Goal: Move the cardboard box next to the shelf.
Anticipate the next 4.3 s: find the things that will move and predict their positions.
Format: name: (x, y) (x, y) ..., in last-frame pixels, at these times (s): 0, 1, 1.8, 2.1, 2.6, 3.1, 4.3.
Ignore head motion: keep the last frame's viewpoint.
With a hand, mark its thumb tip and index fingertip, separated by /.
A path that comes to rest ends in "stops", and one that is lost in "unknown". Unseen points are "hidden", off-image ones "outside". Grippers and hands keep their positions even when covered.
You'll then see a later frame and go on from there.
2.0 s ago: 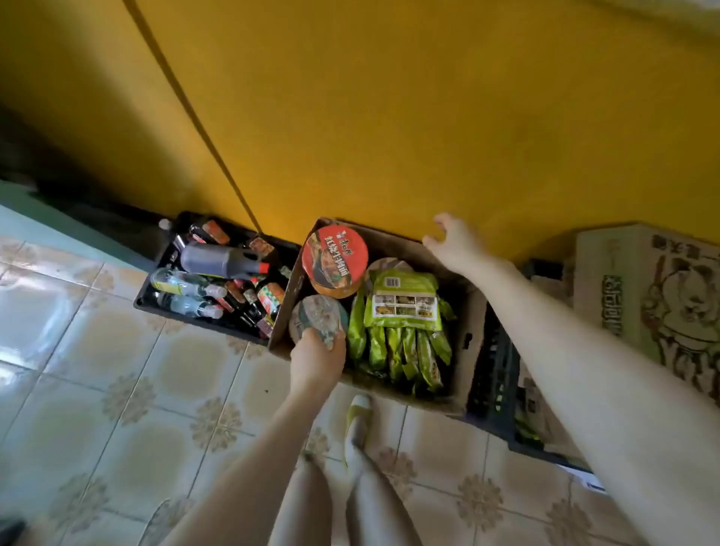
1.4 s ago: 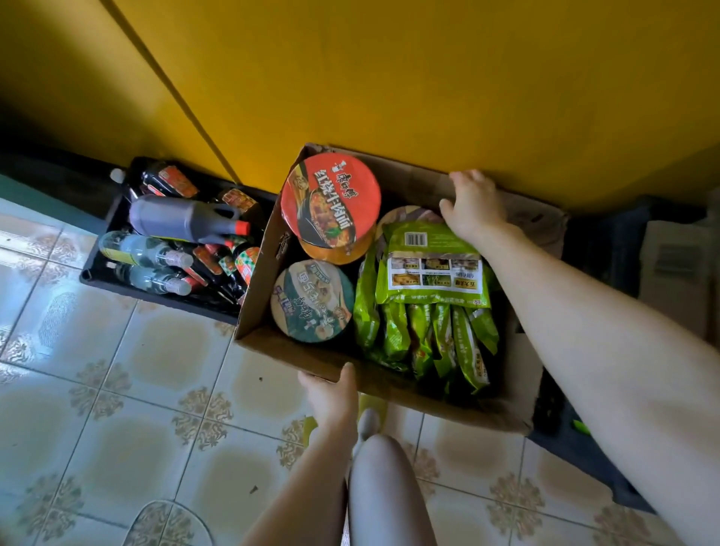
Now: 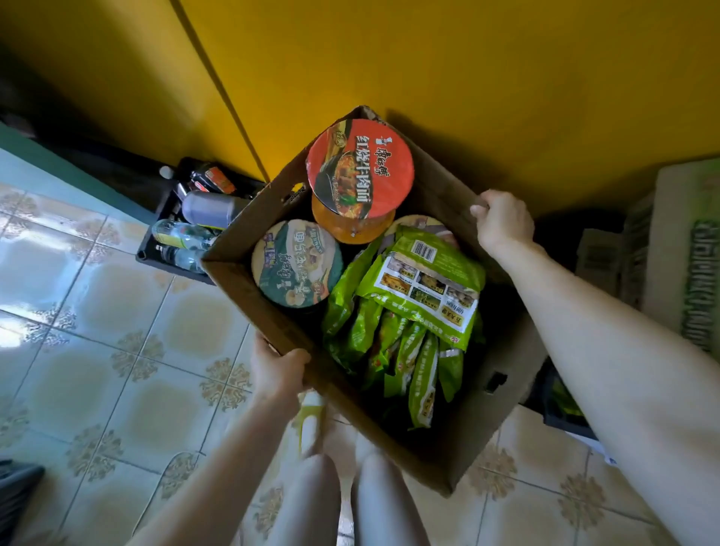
open brown cardboard box: (377, 298) outside outside outside outside outside outside
green instant noodle bag: (423, 286) outside outside outside outside outside outside
left hand: (301, 357)/(285, 334) (131, 401)/(160, 320) outside outside outside outside outside
right hand: (479, 201)/(482, 200) outside outside outside unknown

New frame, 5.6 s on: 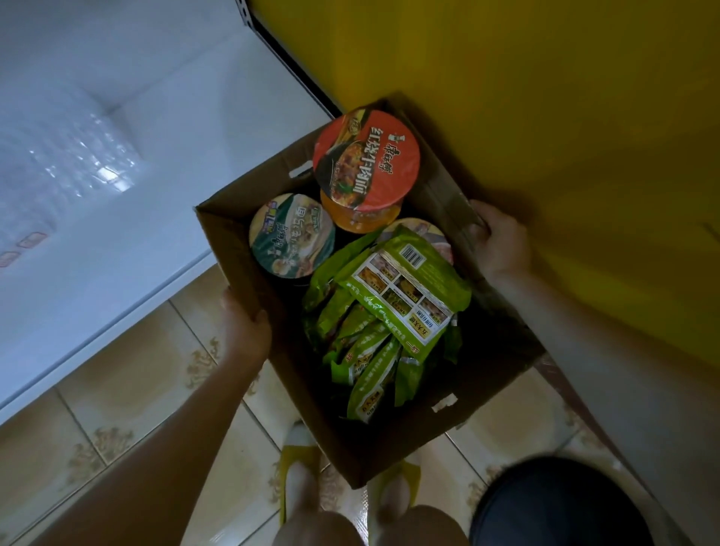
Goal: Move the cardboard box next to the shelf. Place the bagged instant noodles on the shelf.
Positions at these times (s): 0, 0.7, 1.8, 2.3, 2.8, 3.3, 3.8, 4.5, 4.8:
open brown cardboard box: (371, 287) (359, 280) (371, 255) (369, 243) stops
green instant noodle bag: (405, 287) (396, 280) (412, 271) (411, 275) (411, 260) (443, 234) hidden hidden hidden
green instant noodle bag: hidden hidden hidden (345, 275) (348, 269) (325, 253) hidden hidden hidden
left hand: (258, 314)/(239, 285) (279, 332)/(254, 305) (312, 341)/(291, 305) (343, 309)/(327, 295) (333, 297)/(333, 295) (261, 280)/(271, 270) unknown
right hand: (475, 227)/(467, 199) (491, 255)/(501, 235) (527, 319)/(531, 312) (427, 331)/(446, 301) (432, 308)/(433, 300) (500, 247)/(482, 244) unknown

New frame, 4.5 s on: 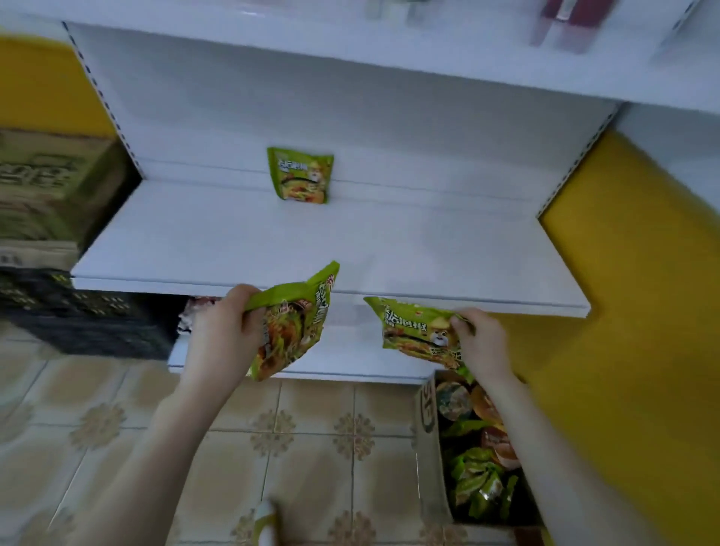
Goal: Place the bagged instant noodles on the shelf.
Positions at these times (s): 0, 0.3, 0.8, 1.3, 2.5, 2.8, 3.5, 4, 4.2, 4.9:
green instant noodle bag: (419, 333) (326, 271) (337, 212) (349, 207) (361, 186) stops
green instant noodle bag: (292, 321) (188, 274) (233, 229) (272, 227) (311, 215) (311, 214) (316, 212) (346, 209) (368, 216) (417, 192)
left hand: (254, 304)/(257, 292) (144, 261)/(148, 258) (197, 225)/(203, 220) (239, 230)/(241, 223) (285, 207)/(286, 200) (286, 206)/(287, 198) (290, 205)/(294, 198) (316, 221)/(318, 217) (340, 228)/(341, 224) (395, 252)/(377, 243)
right hand: (455, 316)/(450, 313) (360, 254)/(358, 255) (363, 195)/(360, 198) (371, 190)/(369, 193) (369, 181)/(380, 179) (373, 195)/(380, 189) (377, 198)/(387, 198) (374, 209)/(366, 215) (390, 216)/(387, 218) (435, 190)/(437, 190)

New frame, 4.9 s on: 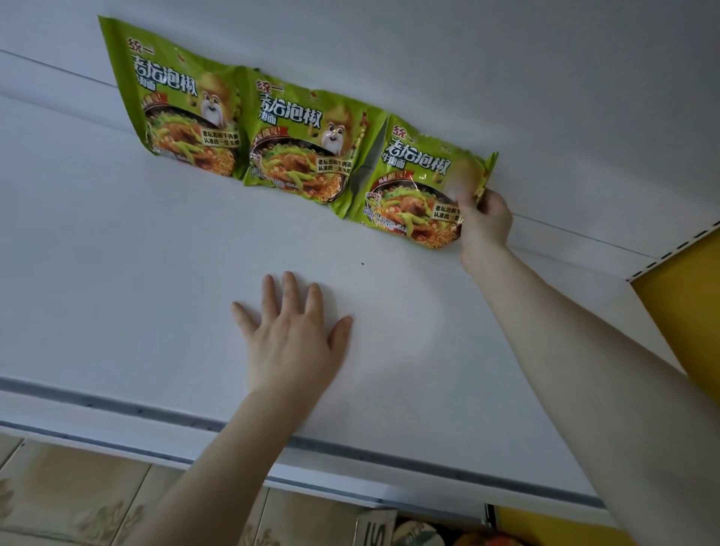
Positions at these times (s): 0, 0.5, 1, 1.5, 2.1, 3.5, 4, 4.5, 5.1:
left hand: (344, 311)/(313, 279) (344, 311)/(313, 281) (345, 312)/(314, 282) (390, 357)/(369, 372) outside outside outside outside unknown
right hand: (461, 190)/(464, 190) (445, 186)/(458, 187) (439, 192)/(458, 199) (443, 248)/(440, 250) outside outside outside outside unknown

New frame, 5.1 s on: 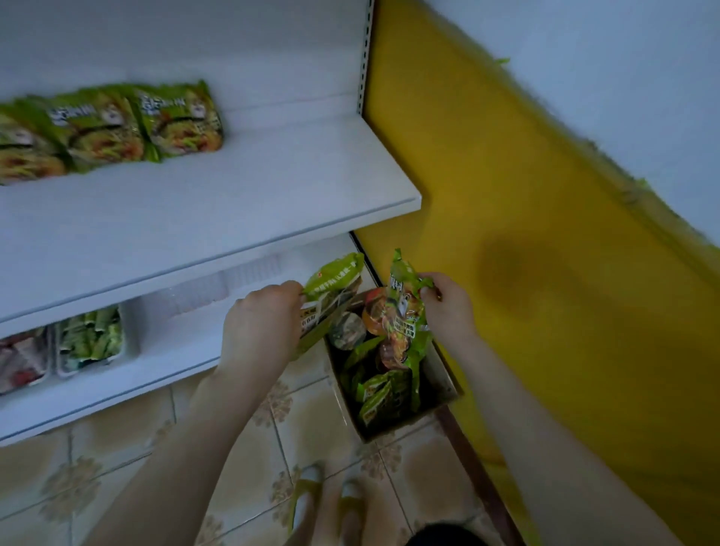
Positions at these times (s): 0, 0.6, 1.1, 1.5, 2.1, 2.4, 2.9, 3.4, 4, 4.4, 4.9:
green instant noodle bag: (407, 315) (231, 267) (56, 241) (11, 217) (13, 202) (31, 206) (10, 169) (9, 156) (13, 154) outside (12, 152)
green instant noodle bag: (327, 298) (5, 372) outside outside outside outside outside outside outside outside outside
left hand: (295, 296)/(291, 305) outside outside outside outside outside outside outside outside outside outside
right hand: (426, 284)/(417, 273) (223, 227)/(208, 223) (19, 196)/(10, 190) outside outside (6, 192)/(14, 173) outside (2, 138)/outside (1, 136)/outside outside (16, 128)/(22, 116)

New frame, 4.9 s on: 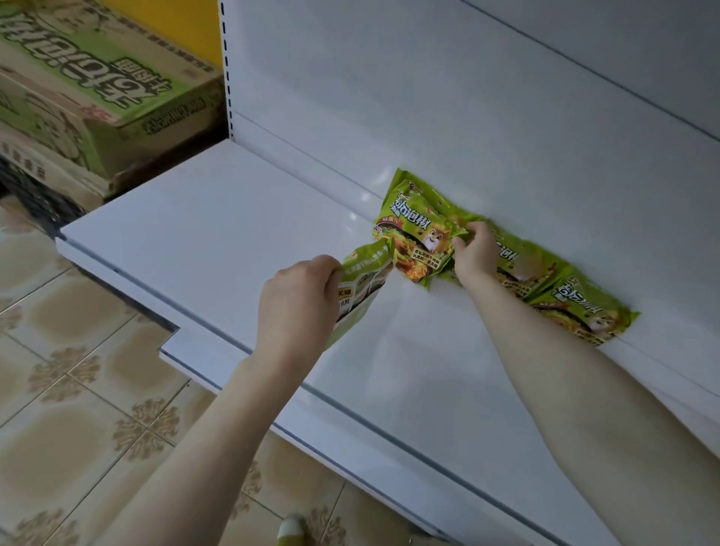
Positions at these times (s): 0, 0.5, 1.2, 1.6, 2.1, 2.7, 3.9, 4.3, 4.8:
green instant noodle bag: (360, 285) (374, 284) (453, 361) (519, 484) (491, 395) (514, 304) (500, 287) (500, 287) hidden
left hand: (330, 268)/(336, 273) (343, 267)/(351, 275) (510, 435)/(484, 408) (469, 419)/(450, 350) (442, 374)/(428, 358) (452, 392)/(434, 355) (456, 414)/(435, 407) outside outside
right hand: (457, 236)/(467, 227) (465, 229)/(468, 238) (481, 326)/(478, 318) (513, 426)/(502, 394) (526, 424)/(525, 405) (524, 327)/(534, 324) (519, 334)/(524, 330) (570, 488)/(570, 471) outside

